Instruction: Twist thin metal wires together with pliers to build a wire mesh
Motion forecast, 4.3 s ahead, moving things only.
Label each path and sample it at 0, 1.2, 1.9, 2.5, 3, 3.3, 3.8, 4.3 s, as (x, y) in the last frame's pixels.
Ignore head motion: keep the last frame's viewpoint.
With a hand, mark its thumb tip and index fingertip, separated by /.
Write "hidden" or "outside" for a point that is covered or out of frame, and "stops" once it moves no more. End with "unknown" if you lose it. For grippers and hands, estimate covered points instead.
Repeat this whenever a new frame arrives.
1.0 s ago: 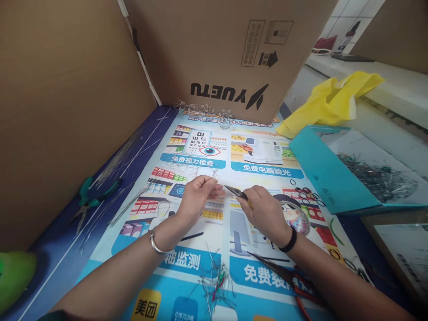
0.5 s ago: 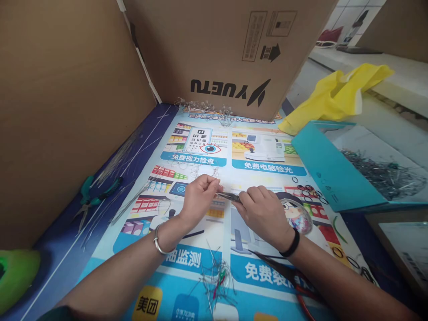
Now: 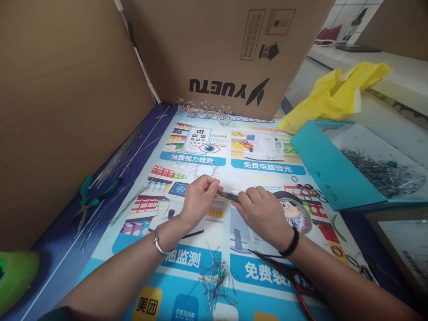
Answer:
left hand: (219, 181)/(219, 186) (219, 184)/(217, 189) (219, 184)/(217, 190) (219, 184)/(216, 190) (221, 185)/(219, 192) (222, 185)/(219, 196) (217, 178)/(221, 183) (221, 180)/(226, 184)

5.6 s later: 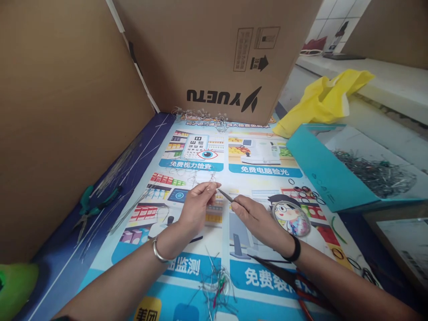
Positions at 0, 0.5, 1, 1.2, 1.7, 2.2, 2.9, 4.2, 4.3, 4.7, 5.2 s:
left hand: (216, 185)/(221, 186) (217, 187)/(221, 185) (217, 187)/(222, 185) (218, 188)/(222, 185) (216, 187)/(220, 188) (217, 187)/(222, 186) (218, 189)/(223, 186) (213, 190)/(212, 198) (213, 190)/(211, 198) (213, 191)/(210, 200) (212, 194)/(208, 202)
right hand: (232, 203)/(239, 214) (233, 202)/(238, 213) (233, 202)/(238, 213) (232, 202)/(237, 212) (231, 205)/(237, 213) (232, 205)/(237, 212) (233, 204)/(236, 211) (234, 206)/(241, 206) stops

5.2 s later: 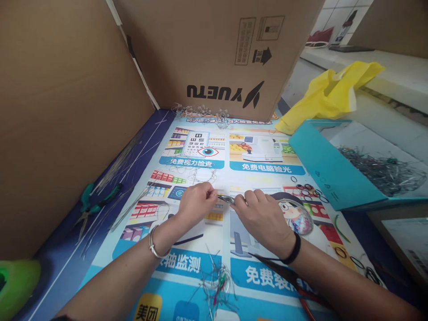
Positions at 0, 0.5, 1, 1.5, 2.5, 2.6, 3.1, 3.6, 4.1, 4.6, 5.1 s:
left hand: (213, 192)/(209, 200) (212, 193)/(208, 201) (209, 193)/(208, 201) (211, 195)/(210, 203) (218, 193)/(219, 194) (219, 193)/(219, 194) (218, 192)/(217, 195) stops
right hand: (239, 204)/(242, 205) (234, 207)/(239, 209) (232, 209)/(236, 209) (232, 209)/(237, 209) (234, 205)/(240, 205) (234, 205)/(241, 205) (234, 207)/(240, 206) (233, 209)/(239, 208) (232, 210)/(238, 210) (240, 206)/(237, 208) (236, 203)/(242, 202)

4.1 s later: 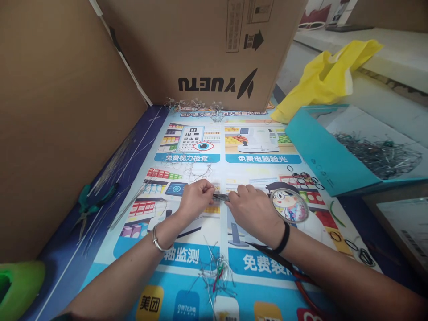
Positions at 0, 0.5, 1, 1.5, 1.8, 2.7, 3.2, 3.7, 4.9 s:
yellow-handled needle-nose pliers: (227, 198) (227, 197) (235, 192) (234, 192) (233, 194) (238, 182) (247, 174) (245, 177) (243, 177)
thin wire mesh piece: (190, 171) (190, 172) (190, 172) (190, 173) (190, 172) (193, 172) (217, 173) (217, 179) (214, 185)
left hand: (213, 189)/(214, 193) (213, 190)/(214, 193) (211, 188)/(214, 191) (211, 190)/(216, 192) (212, 192)/(219, 186) (201, 174)/(202, 176) (203, 171)/(203, 175) (207, 176)/(204, 178) (202, 171)/(204, 172)
right hand: (228, 203)/(234, 202) (236, 198)/(234, 200) (232, 196)/(238, 194) (231, 195)/(237, 195) (230, 197)/(237, 196) (234, 185)/(239, 189) (243, 178)/(248, 184) (241, 178)/(247, 185) (240, 179)/(247, 186)

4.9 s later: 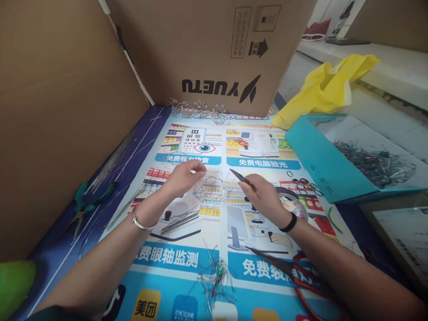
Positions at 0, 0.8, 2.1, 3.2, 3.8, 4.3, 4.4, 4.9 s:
yellow-handled needle-nose pliers: (245, 181) (244, 181) (241, 183) (240, 184) (240, 183) (239, 184) (239, 184) (239, 188)
thin wire mesh piece: (215, 187) (217, 189) (222, 194) (222, 194) (222, 193) (221, 194) (220, 194) (217, 197)
left hand: (204, 174)/(206, 174) (212, 179)/(214, 183) (218, 184)/(221, 184) (216, 184)/(217, 187) (219, 178)/(223, 177) (223, 179)/(224, 181) (223, 179)/(224, 181) (222, 176)/(220, 181)
right hand: (241, 183)/(248, 190) (239, 184)/(245, 189) (237, 186)/(243, 189) (237, 187)/(245, 188) (236, 186)/(243, 188) (235, 187)/(242, 188) (236, 186)/(242, 188) (236, 191)/(243, 191)

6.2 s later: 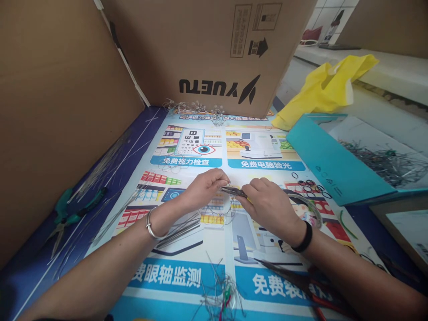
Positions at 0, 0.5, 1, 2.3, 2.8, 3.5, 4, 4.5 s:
yellow-handled needle-nose pliers: (240, 193) (240, 193) (240, 193) (240, 193) (240, 193) (240, 193) (240, 192) (248, 184)
right hand: (238, 197)/(246, 196) (238, 197)/(246, 197) (238, 197)/(244, 197) (238, 197)/(244, 196) (238, 196)/(245, 196) (240, 197)/(247, 197) (240, 197)/(248, 197) (245, 190)/(249, 190)

